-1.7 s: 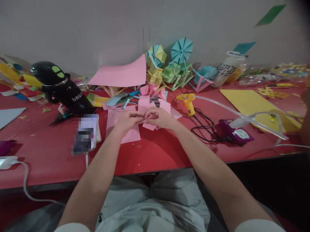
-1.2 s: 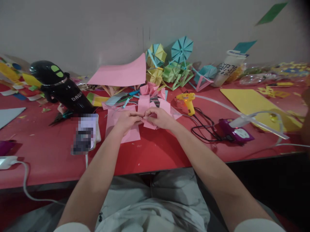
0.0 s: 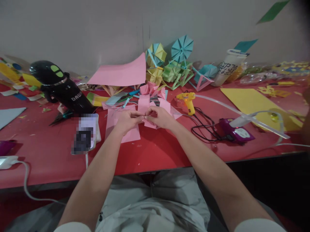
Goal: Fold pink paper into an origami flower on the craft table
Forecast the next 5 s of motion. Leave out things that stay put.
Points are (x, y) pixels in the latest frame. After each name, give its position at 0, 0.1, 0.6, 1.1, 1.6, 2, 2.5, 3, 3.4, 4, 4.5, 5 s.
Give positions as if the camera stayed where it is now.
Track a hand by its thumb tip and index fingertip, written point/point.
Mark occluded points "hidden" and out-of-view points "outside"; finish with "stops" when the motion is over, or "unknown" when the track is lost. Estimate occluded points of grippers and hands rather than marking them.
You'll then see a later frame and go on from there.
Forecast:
left hand: (146, 118)/(146, 116) (146, 118)/(146, 115) (141, 116)/(140, 113) (140, 117)/(139, 112) (146, 114)/(141, 109) (143, 112)/(140, 109) (145, 112)/(142, 111) (142, 110)/(138, 108) (140, 110)/(136, 109) (145, 115)/(144, 114) (146, 115)/(142, 111) (144, 113)/(140, 107)
right hand: (145, 117)/(147, 116) (145, 117)/(147, 113) (148, 110)/(150, 110) (149, 108)/(149, 110) (149, 108)/(148, 109) (143, 111)/(148, 114) (143, 112)/(152, 117) (144, 110)/(151, 116) (149, 107)/(151, 112) (144, 114)/(151, 117) (145, 113)/(146, 111) (146, 112)/(144, 108)

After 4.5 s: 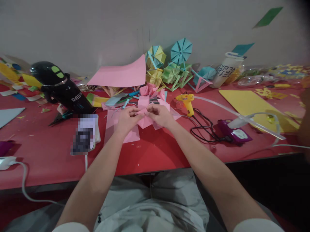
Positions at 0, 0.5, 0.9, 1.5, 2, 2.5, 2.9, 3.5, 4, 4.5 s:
left hand: (145, 116)/(142, 112) (144, 114)/(140, 109) (143, 114)/(140, 108) (141, 113)/(138, 110) (144, 114)/(140, 109) (143, 115)/(141, 111) (145, 114)/(140, 114) (144, 114)/(143, 111) (142, 112)/(138, 109) (144, 112)/(138, 107)

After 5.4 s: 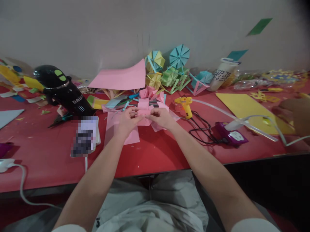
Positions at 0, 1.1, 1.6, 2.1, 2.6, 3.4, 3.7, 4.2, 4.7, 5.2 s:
partly folded pink origami paper: (144, 117) (146, 122) (145, 123) (144, 122) (145, 122) (143, 119) (144, 117) (143, 118) (143, 118) (141, 116)
left hand: (145, 116)/(140, 110) (141, 126)/(146, 125) (144, 123)/(143, 127) (141, 123)/(142, 125) (141, 124)/(144, 124) (141, 115)/(142, 116) (143, 115)/(143, 117) (141, 116)/(142, 117) (143, 117)/(142, 118) (137, 110)/(137, 110)
right hand: (144, 116)/(154, 119) (152, 124)/(147, 124) (148, 121)/(148, 125) (147, 122)/(146, 122) (149, 124)/(146, 124) (145, 115)/(143, 116) (146, 114)/(146, 117) (146, 114)/(145, 116) (144, 115)/(144, 117) (148, 110)/(150, 114)

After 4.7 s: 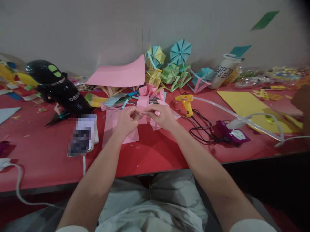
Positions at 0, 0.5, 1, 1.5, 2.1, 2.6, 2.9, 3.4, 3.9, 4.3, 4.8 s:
partly folded pink origami paper: (142, 116) (140, 114) (144, 115) (145, 115) (145, 118) (146, 120) (147, 123) (148, 125) (149, 126) (150, 117) (149, 116)
left hand: (142, 115)/(141, 116) (136, 108)/(136, 108) (147, 117)/(149, 114) (143, 120)/(146, 106) (142, 110)/(142, 114) (143, 114)/(140, 118) (146, 117)/(143, 121) (146, 120)/(143, 123) (146, 121)/(143, 125) (145, 113)/(144, 113) (146, 114)/(145, 111)
right hand: (143, 113)/(144, 115) (147, 108)/(150, 112) (145, 109)/(150, 115) (147, 115)/(149, 118) (148, 112)/(148, 117) (147, 115)/(149, 119) (146, 117)/(149, 121) (145, 116)/(153, 122) (144, 117)/(152, 122) (149, 107)/(154, 114) (150, 104)/(154, 112)

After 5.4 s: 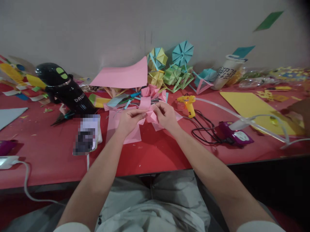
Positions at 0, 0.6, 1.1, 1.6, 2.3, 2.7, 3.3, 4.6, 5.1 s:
partly folded pink origami paper: (150, 115) (145, 114) (146, 115) (148, 114) (147, 114) (147, 114) stops
left hand: (148, 114)/(149, 111) (142, 111)/(142, 108) (145, 112)/(144, 112) (147, 112)/(147, 111) (146, 113)/(142, 105) (144, 113)/(144, 111) (143, 114)/(140, 106) (142, 113)/(142, 107) (143, 114)/(143, 107)
right hand: (152, 105)/(155, 112) (149, 108)/(152, 109) (146, 112)/(149, 115) (148, 111)/(151, 114) (147, 112)/(149, 108) (146, 114)/(148, 113) (146, 113)/(149, 110) (147, 113)/(151, 110) (147, 114)/(152, 114)

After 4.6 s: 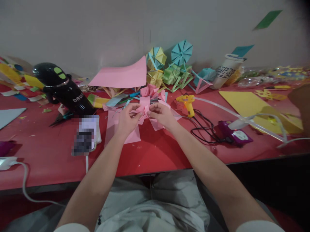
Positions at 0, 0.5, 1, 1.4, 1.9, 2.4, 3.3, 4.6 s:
partly folded pink origami paper: (143, 111) (144, 112) (144, 113) (145, 114) (145, 117) (148, 121) (150, 125) (150, 116)
left hand: (141, 113)/(141, 107) (142, 114)/(142, 107) (143, 112)/(145, 108) (142, 111)/(143, 108) (145, 112)/(142, 113) (146, 119)/(144, 121) (148, 121)/(145, 124) (148, 116)/(147, 113)
right hand: (146, 113)/(150, 110) (146, 114)/(151, 114) (146, 112)/(150, 116) (145, 112)/(146, 115) (148, 115)/(146, 112) (145, 117)/(146, 118) (146, 117)/(151, 123) (149, 107)/(151, 113)

